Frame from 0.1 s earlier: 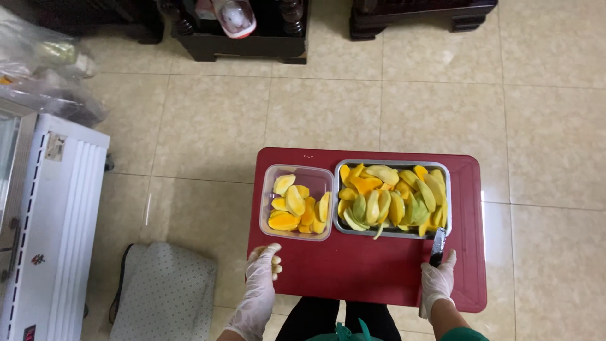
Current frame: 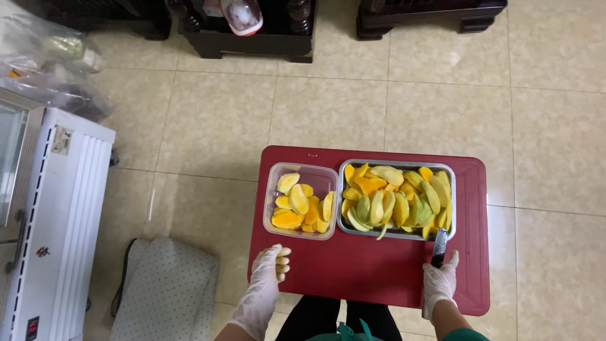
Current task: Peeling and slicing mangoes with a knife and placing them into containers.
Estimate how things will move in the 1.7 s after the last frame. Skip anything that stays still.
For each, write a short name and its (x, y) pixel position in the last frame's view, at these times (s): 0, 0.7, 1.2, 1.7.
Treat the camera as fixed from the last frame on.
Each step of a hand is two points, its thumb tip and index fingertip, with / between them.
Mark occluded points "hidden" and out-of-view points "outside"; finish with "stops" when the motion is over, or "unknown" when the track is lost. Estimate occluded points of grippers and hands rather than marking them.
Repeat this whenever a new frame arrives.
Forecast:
clear plastic container of mango slices: (300, 201) (300, 200) (300, 199) (280, 203)
kitchen knife: (435, 269) (434, 267) (436, 272) (448, 272)
left hand: (279, 244)/(288, 250) (295, 224)/(299, 231) (298, 223)/(301, 229) (273, 231)/(274, 236)
right hand: (427, 268)/(458, 252) (428, 262)/(454, 247) (432, 269)/(452, 246) (445, 268)/(458, 254)

